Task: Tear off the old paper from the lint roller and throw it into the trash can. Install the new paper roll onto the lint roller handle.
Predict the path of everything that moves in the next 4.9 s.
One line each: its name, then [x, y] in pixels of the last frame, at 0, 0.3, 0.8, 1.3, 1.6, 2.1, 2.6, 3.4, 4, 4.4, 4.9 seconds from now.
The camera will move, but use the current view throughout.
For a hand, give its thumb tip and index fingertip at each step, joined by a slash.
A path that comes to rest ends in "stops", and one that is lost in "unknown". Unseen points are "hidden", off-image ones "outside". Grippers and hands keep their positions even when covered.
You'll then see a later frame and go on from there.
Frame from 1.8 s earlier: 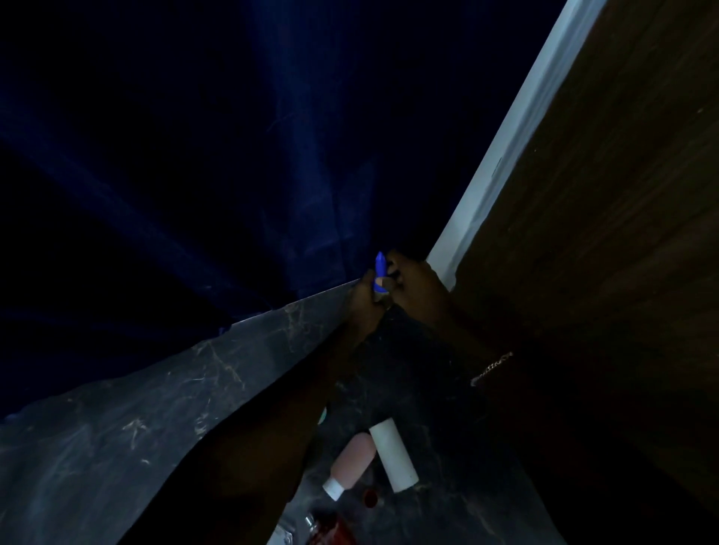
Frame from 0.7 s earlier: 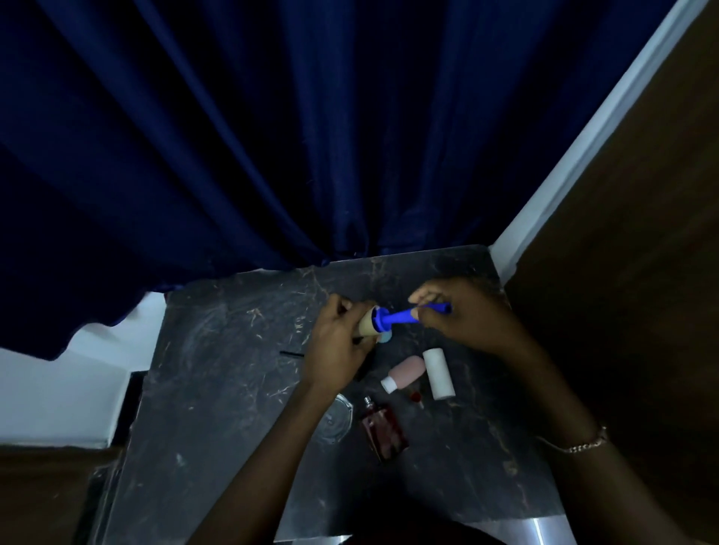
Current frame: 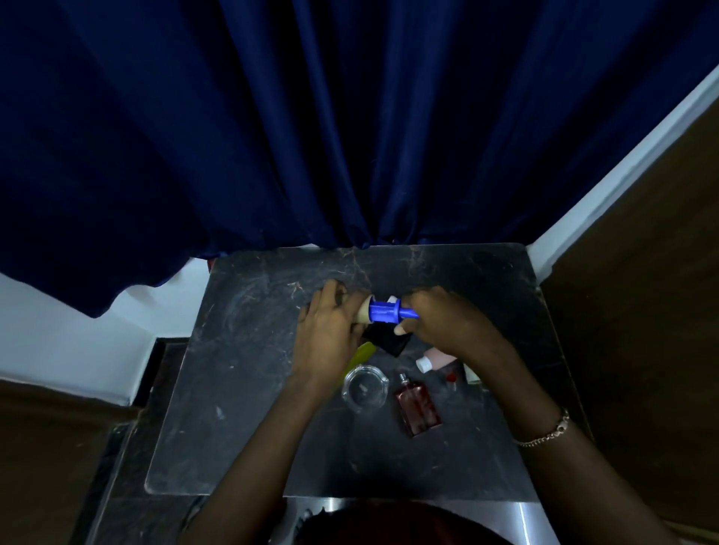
blue lint roller handle: [397, 312] [364, 327] [248, 357] [94, 452] [53, 516] [119, 523] [193, 508] outside [112, 541] [189, 443] [359, 355]
used brown paper roll: [359, 310] [294, 322] [167, 386] [1, 539] outside outside outside outside hidden hidden hidden
left hand: [359, 326]/[365, 290] [295, 341]/[297, 304] [184, 400]/[164, 382] outside/[11, 526] outside outside outside outside outside [149, 488]/[113, 446] [323, 386]/[306, 334]
right hand: [396, 332]/[405, 317] [369, 351]/[378, 342] [241, 379]/[245, 384] [87, 475]/[90, 481] [44, 543]/outside [116, 543]/outside [194, 522]/[198, 521] outside outside [185, 465]/[177, 467] [348, 370]/[347, 372]

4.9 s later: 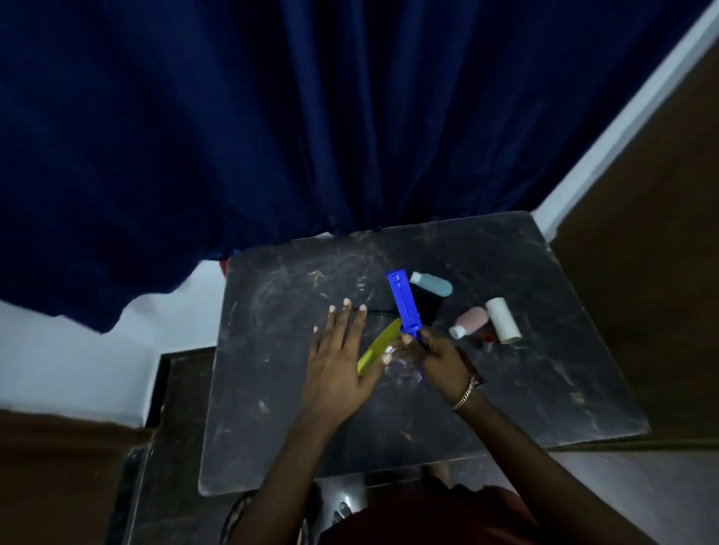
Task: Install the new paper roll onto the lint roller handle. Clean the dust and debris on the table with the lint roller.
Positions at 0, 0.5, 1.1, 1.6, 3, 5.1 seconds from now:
blue lint roller handle: [410, 320] [527, 297] [567, 313] [578, 313] [510, 320] [508, 248]
new white paper roll: [503, 320] [503, 320] [507, 316] [517, 310] [429, 328] [495, 233]
left hand: [384, 352]/[358, 306] [495, 311]/[479, 276] [523, 312]/[492, 303] [535, 306]/[503, 300] [420, 344]/[433, 305] [466, 268]/[429, 237]
right hand: [404, 335]/[399, 339] [518, 315]/[513, 313] [558, 327]/[554, 325] [569, 328]/[564, 324] [527, 322]/[542, 333] [514, 258]/[520, 260]

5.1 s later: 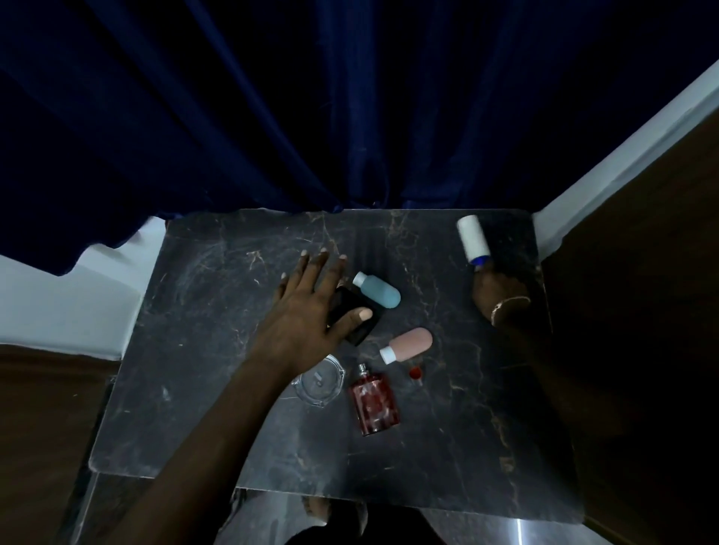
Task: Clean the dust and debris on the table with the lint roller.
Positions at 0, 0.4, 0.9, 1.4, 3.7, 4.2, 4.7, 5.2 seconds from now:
blue lint roller handle: [481, 262] [428, 278] [516, 249] [421, 283] [417, 278] [447, 268] [478, 258] [422, 276]
new white paper roll: [473, 238] [412, 259] [512, 227] [402, 266] [399, 260] [435, 248] [472, 236] [407, 256]
left hand: [364, 308]/[338, 252] [380, 302]/[350, 244] [399, 305]/[370, 245] [408, 302]/[381, 243] [409, 320]/[383, 263] [404, 326]/[380, 269] [400, 323]/[378, 270] [402, 315]/[386, 266]
right hand: [483, 277]/[494, 278] [438, 297]/[447, 288] [514, 261]/[528, 255] [439, 302]/[445, 293] [429, 291]/[430, 274] unknown

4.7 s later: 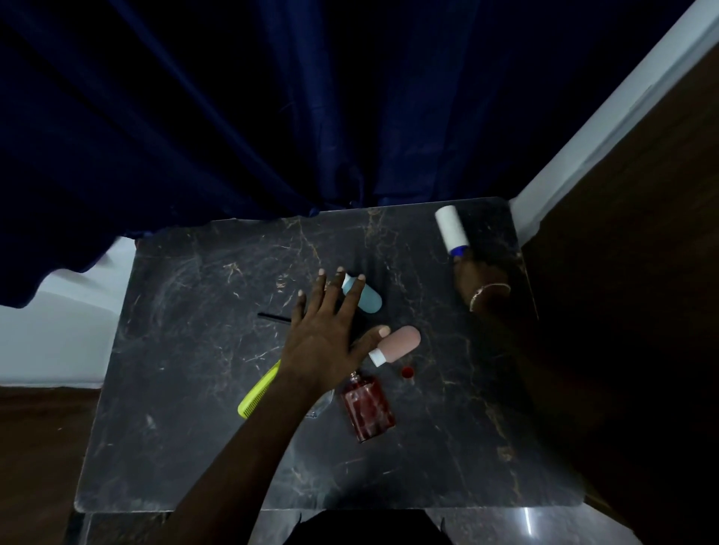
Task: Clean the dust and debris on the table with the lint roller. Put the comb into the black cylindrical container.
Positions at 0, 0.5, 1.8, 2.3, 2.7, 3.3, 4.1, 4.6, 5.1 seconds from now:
blue lint roller handle: [458, 251] [404, 274] [461, 203] stops
new white paper roll: [451, 228] [387, 254] [454, 219] stops
black cylindrical container: hidden hidden hidden hidden [346, 332] [346, 332] [323, 315] [289, 326] [197, 347]
left hand: [383, 328]/[357, 273] [386, 318]/[365, 269] [461, 230]/[452, 213] [461, 231]/[453, 207] [450, 234]/[427, 194] [388, 278]/[370, 216] [307, 350]/[292, 336] [276, 361]/[263, 349] [197, 373]/[182, 346]
right hand: [455, 260]/[469, 252] [405, 281]/[414, 274] [462, 193]/[470, 188] [465, 194]/[474, 173] [460, 224]/[492, 180] [414, 264]/[459, 206] [312, 346]/[336, 303] [275, 359]/[293, 305] [220, 370]/[223, 317]

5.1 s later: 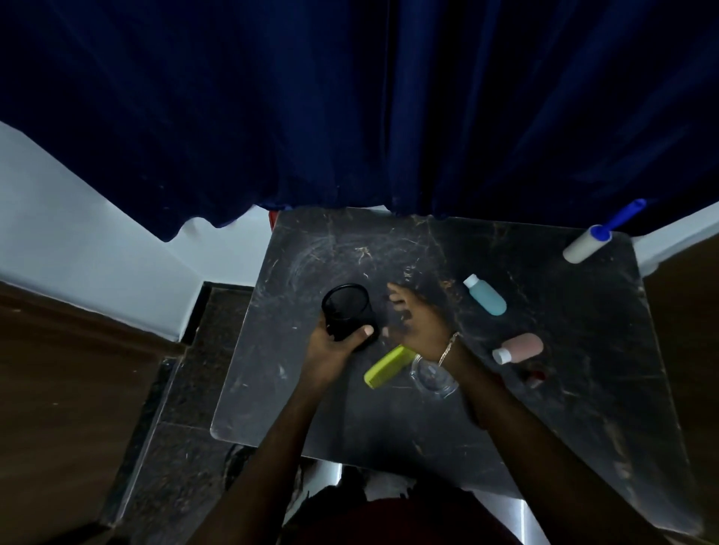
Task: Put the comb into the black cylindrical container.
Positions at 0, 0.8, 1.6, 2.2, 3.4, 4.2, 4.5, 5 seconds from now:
black cylindrical container: [348, 312] [317, 326] [313, 331] [310, 322] [301, 231] [302, 224] stops
thin dark blue pen: [406, 301] [407, 300] [349, 297] [327, 300] [309, 212] stops
left hand: [369, 332]/[348, 307] [331, 349]/[309, 316] [323, 359]/[298, 317] [322, 350]/[300, 308] [301, 253]/[288, 216] [301, 243]/[284, 216] [296, 257]/[282, 241] [320, 320]/[313, 288]
right hand: [384, 334]/[388, 288] [419, 308]/[419, 299] [351, 294]/[352, 294] [319, 312]/[325, 296] [306, 252]/[310, 219] [305, 245]/[314, 210] [316, 259]/[333, 226] [354, 334]/[378, 296]

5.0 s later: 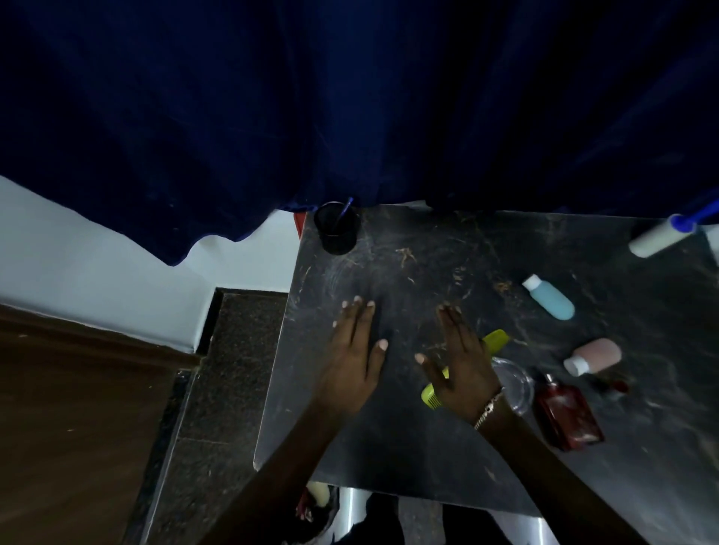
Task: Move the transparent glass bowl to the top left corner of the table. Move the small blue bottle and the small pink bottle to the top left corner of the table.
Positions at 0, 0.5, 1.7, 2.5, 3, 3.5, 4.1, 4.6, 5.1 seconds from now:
transparent glass bowl: [510, 388] [510, 388] [490, 363] [345, 309] [327, 294] stops
left hand: [379, 339]/[366, 302] [488, 396]/[469, 357] [476, 377]/[478, 379] [331, 325]/[333, 307] [309, 308]/[309, 298] [308, 303]/[307, 296] [307, 304]/[304, 294] [389, 345]/[378, 307] [509, 375]/[498, 333]
right hand: [420, 354]/[444, 308] [525, 396]/[540, 359] [506, 354]/[500, 341] [366, 310]/[364, 297] [346, 296]/[339, 283] [345, 291]/[340, 279] [343, 300]/[352, 274] [408, 341]/[420, 298] [531, 371]/[548, 328]

